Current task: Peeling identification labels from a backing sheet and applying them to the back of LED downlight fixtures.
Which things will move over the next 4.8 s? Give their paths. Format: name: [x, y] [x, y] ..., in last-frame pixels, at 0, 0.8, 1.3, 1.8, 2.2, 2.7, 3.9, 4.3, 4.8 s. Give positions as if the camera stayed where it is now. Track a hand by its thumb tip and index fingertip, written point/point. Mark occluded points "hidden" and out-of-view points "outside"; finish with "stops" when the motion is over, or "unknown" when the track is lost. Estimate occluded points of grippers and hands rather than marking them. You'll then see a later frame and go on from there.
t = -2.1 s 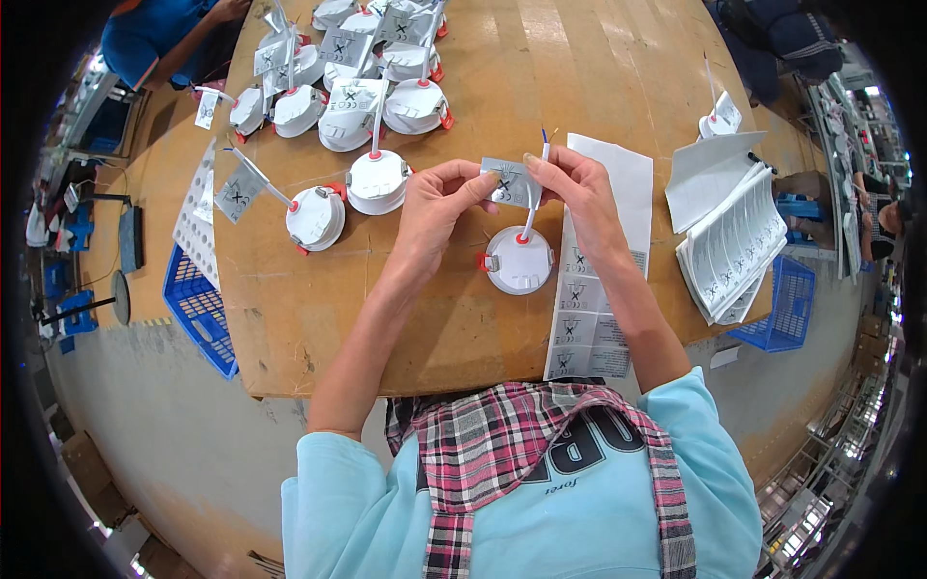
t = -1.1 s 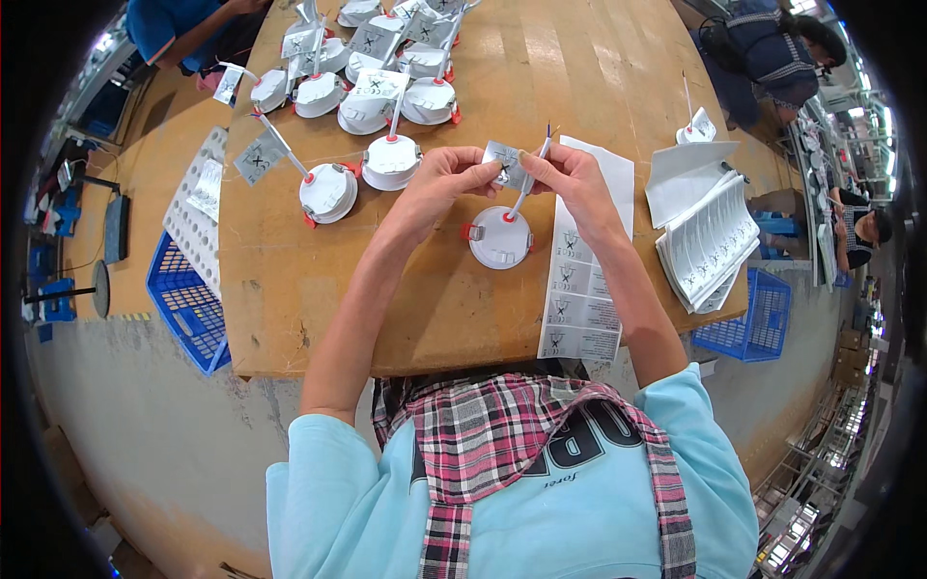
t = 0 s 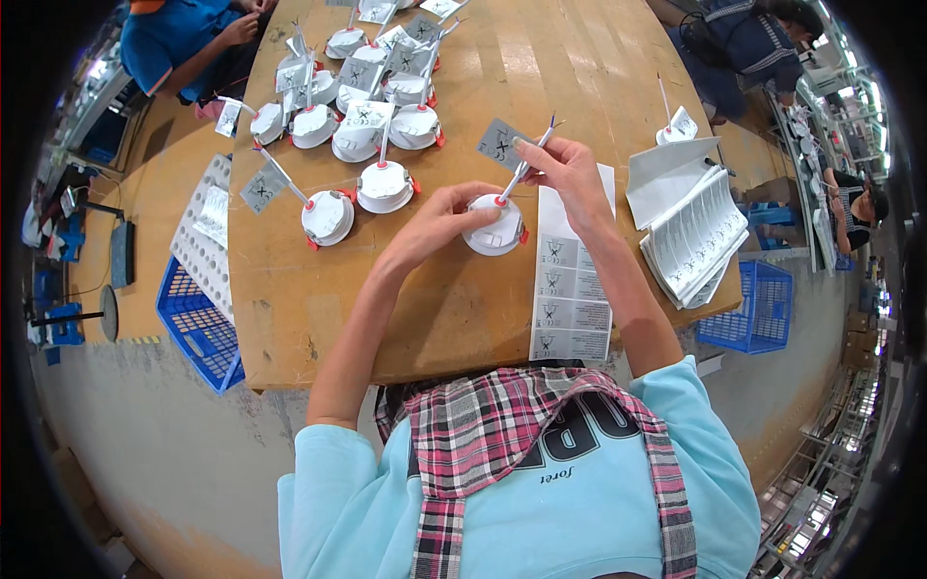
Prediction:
white LED downlight with red clips: [494, 226] [459, 152] [443, 219] [427, 215] stops
white LED downlight with red clips: hidden hidden outside outside outside outside outside [630, 82] [635, 90]
white LED downlight with red clips: hidden hidden hidden hidden hidden hidden outside [551, 62] [569, 48]
white LED downlight with red clips: hidden hidden outside outside outside outside outside [586, 44] [588, 38]
silver printed label: [503, 145] [510, 235] [437, 179] [395, 148] [395, 148] [395, 148] hidden hidden hidden
left hand: [504, 217]/[505, 199] [469, 174]/[477, 160] [441, 215]/[422, 184] [396, 102]/[394, 74] outside outside outside [600, 57]/[586, 41] [483, 52]/[465, 6]
right hand: [518, 148]/[515, 157] [526, 233]/[528, 166] [533, 196]/[527, 175] [554, 168]/[549, 159] [551, 177]/[547, 168] [551, 184]/[548, 172] [540, 185]/[538, 173] [545, 185]/[543, 177] [547, 176]/[544, 167]

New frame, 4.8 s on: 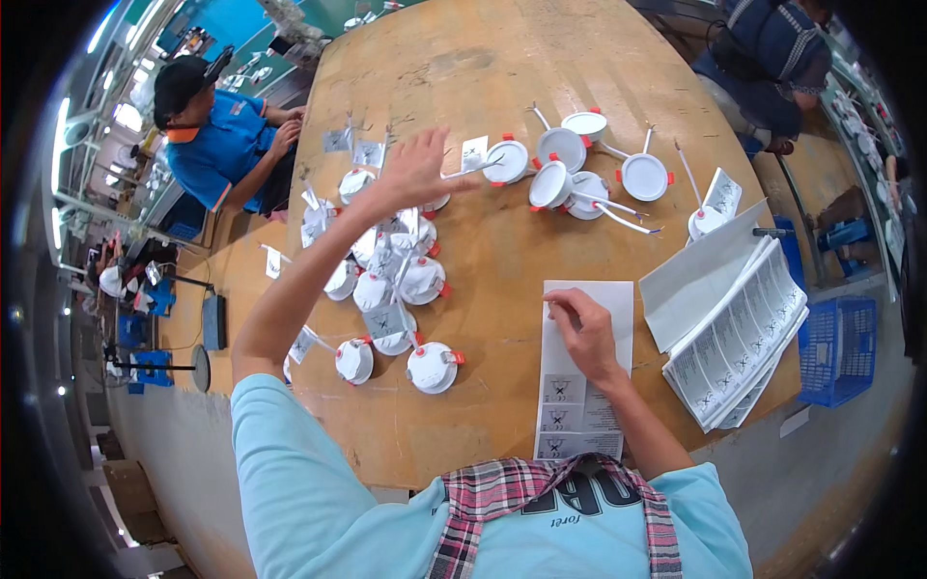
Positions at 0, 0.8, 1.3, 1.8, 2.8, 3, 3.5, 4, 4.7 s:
white LED downlight with red clips: [432, 368] [424, 351] [412, 254] [402, 160] [400, 152] stops
white LED downlight with red clips: [505, 161] [505, 161] [505, 161] [505, 161] [505, 161] [505, 161] [467, 170] [404, 278] [407, 278]
white LED downlight with red clips: [549, 185] [549, 185] [549, 185] [549, 185] [549, 185] [549, 185] [549, 185] [549, 185] [503, 290]
bunch of white downlights with tags: [374, 261] [356, 254] [339, 194] [370, 124] [348, 145] stops
left hand: [468, 181]/[442, 127] [376, 355]/[300, 309] [275, 280]/[242, 273] [353, 142]/[324, 130] [513, 334]/[519, 316] [498, 255]/[503, 231] [475, 189]/[473, 154] [389, 281]/[386, 270] [350, 210]/[356, 203]
right hand: [551, 310]/[547, 301] [429, 363]/[434, 270] [424, 265]/[439, 184] [404, 186]/[416, 114] [589, 354]/[590, 340] [586, 352]/[587, 336] [583, 360]/[584, 342] [574, 362]/[572, 343] [520, 350]/[513, 339]

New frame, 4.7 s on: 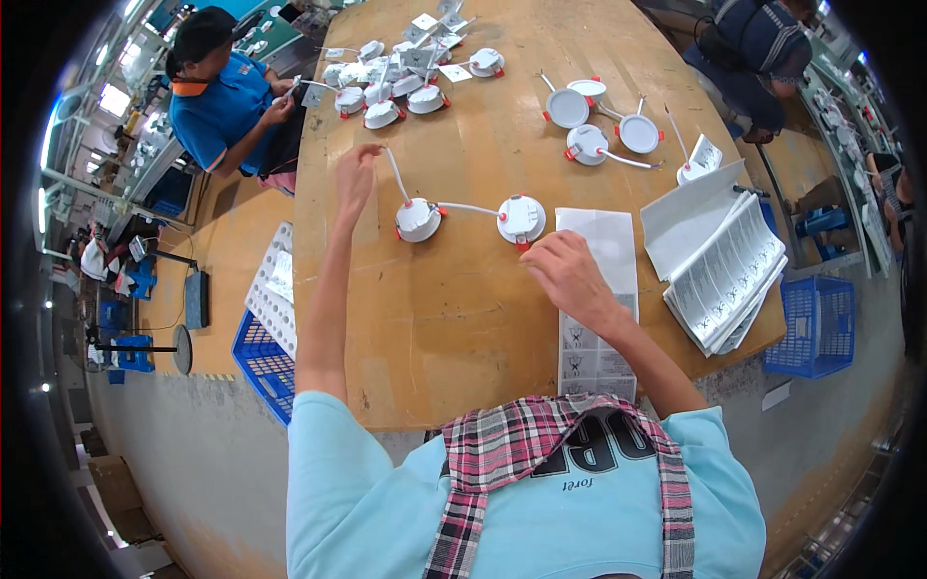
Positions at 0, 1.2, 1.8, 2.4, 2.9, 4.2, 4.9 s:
white LED downlight with red clips: [419, 220] [400, 263] stops
white LED downlight with red clips: [520, 219] [525, 131] stops
white backing sheet with labels: [597, 305] [597, 305] [571, 297] stops
silver printed label: [597, 307] [597, 307] [597, 307] [569, 297] [569, 294] [555, 296] [719, 260]
left hand: [368, 153]/[374, 148] [441, 256]/[429, 231] [536, 264]/[514, 237] [536, 276]/[524, 253] [537, 280]/[524, 250] [543, 286]/[533, 256] [534, 292]/[536, 259]
right hand: [536, 273]/[531, 262] [589, 249]/[590, 230] [570, 239]/[571, 220] [555, 300]/[558, 286] [553, 295]/[561, 287] [561, 305]/[566, 295] [721, 253]/[720, 257]

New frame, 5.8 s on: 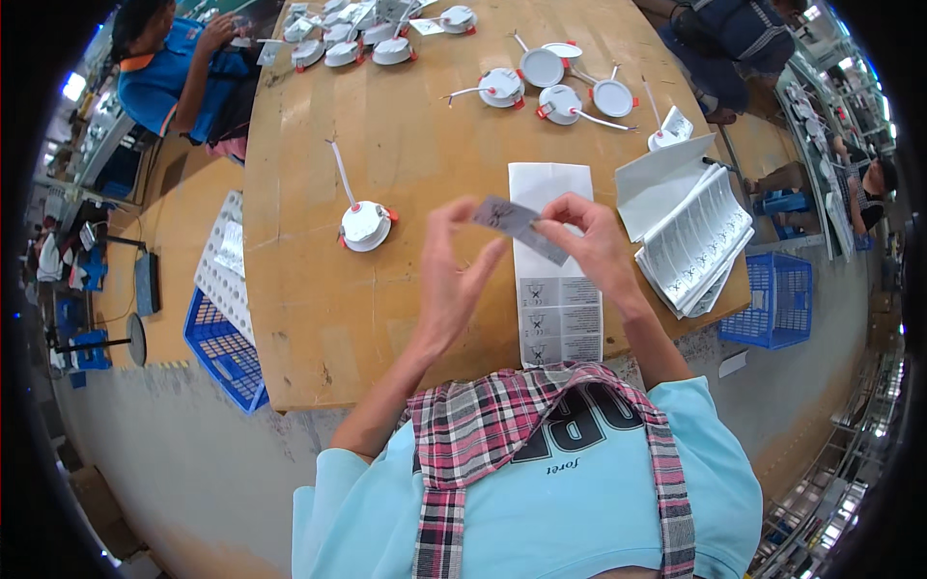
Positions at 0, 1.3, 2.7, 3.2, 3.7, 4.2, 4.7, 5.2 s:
white LED downlight with red clips: [365, 226] [365, 226] [365, 226] [365, 226] [452, 255] [454, 263] stops
silver printed label: [523, 230] [457, 221] [453, 202] [458, 203] [470, 193] [467, 195] [466, 204] [457, 216]
left hand: [496, 236]/[473, 210] [440, 214]/[441, 218] [436, 191]/[439, 191] [442, 192]/[449, 192] [465, 250]/[439, 219] [471, 261]/[444, 230] [407, 193]/[412, 174] [478, 207]/[502, 194]
right hand: [543, 231]/[546, 225] [475, 214]/[477, 214] [474, 192]/[473, 189] [452, 191]/[461, 195] [464, 182]/[477, 187] [461, 197]/[475, 195] [466, 207]/[477, 196] [472, 219]/[477, 208]

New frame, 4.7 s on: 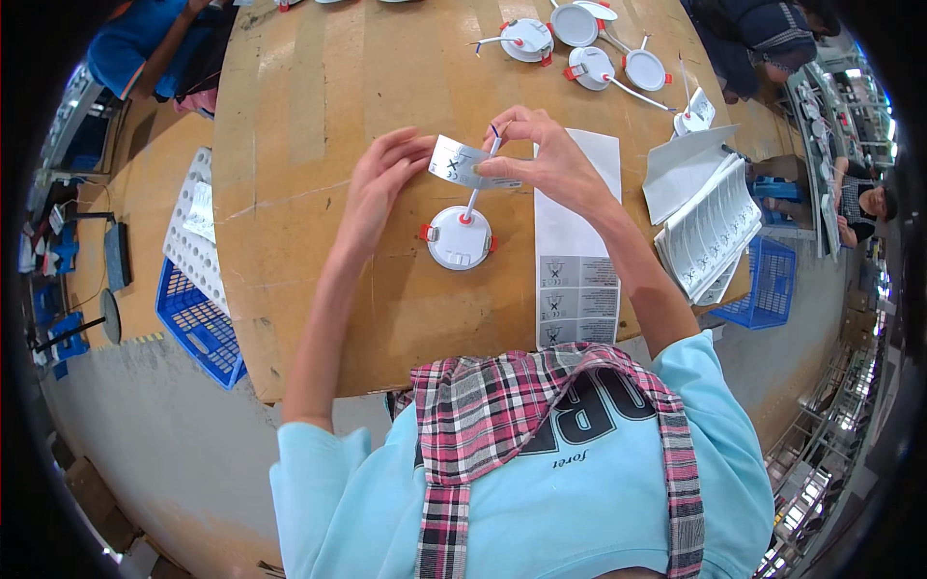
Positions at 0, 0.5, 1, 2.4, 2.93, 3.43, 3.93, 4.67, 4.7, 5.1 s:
white LED downlight with red clips: [459, 237] [456, 240] [458, 239] [460, 232] [461, 234] [463, 234] [468, 236] [479, 237] [480, 238] [484, 243]
silver printed label: [475, 166] [458, 178] [466, 164] [472, 152] [471, 152] [475, 154] [471, 156] [467, 169] stops
left hand: [407, 153]/[412, 128] [492, 171]/[516, 156] [462, 155]/[472, 151] [447, 151]/[467, 145] [444, 145]/[465, 141] [456, 147]/[463, 146] [458, 141]/[454, 154] [444, 158]/[442, 170] [443, 159]/[440, 172] [443, 163]/[437, 178]
right hand: [482, 172]/[491, 159] [490, 187]/[493, 174] [493, 171]/[498, 165] [498, 149]/[498, 150] [496, 152]/[495, 152] [495, 151]/[493, 153] [492, 148]/[499, 137] [493, 150]/[497, 146] [492, 151]/[496, 147] [491, 158]/[495, 155]

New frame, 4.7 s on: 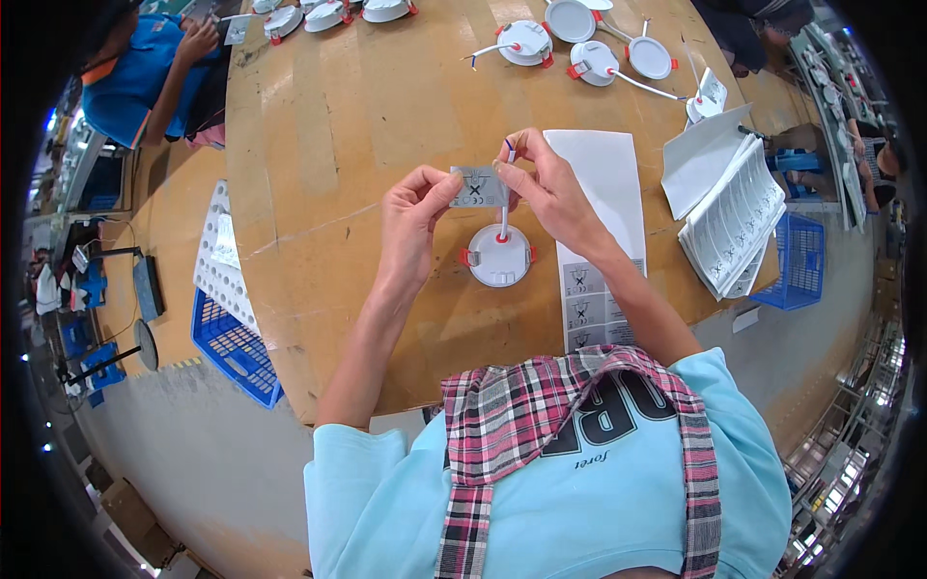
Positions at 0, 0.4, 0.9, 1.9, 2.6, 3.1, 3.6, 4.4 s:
white LED downlight with red clips: [498, 255] [504, 259] [500, 263] [513, 256] [501, 265] [495, 243] [382, 249] [382, 249]
white LED downlight with red clips: [523, 43] [523, 43] [523, 43] [523, 43] [523, 43] [523, 43] [523, 43] [511, 57]
silver printed label: [478, 187] [481, 192] [482, 197] [483, 191] [478, 191] [483, 164] [332, 178] [332, 178]
left hand: [454, 178]/[453, 191] [455, 182]/[451, 198] [459, 187]/[460, 204] [461, 183]/[467, 196] [455, 181]/[463, 185] [491, 240]/[455, 195] [379, 254]/[324, 231] [506, 83]/[506, 51]
right hand: [502, 164]/[507, 159] [502, 171]/[506, 167] [504, 178]/[499, 167] [499, 189]/[500, 191] [494, 191]/[491, 191] [504, 168]/[500, 181] [572, 152]/[562, 148] [595, 170]/[588, 164]

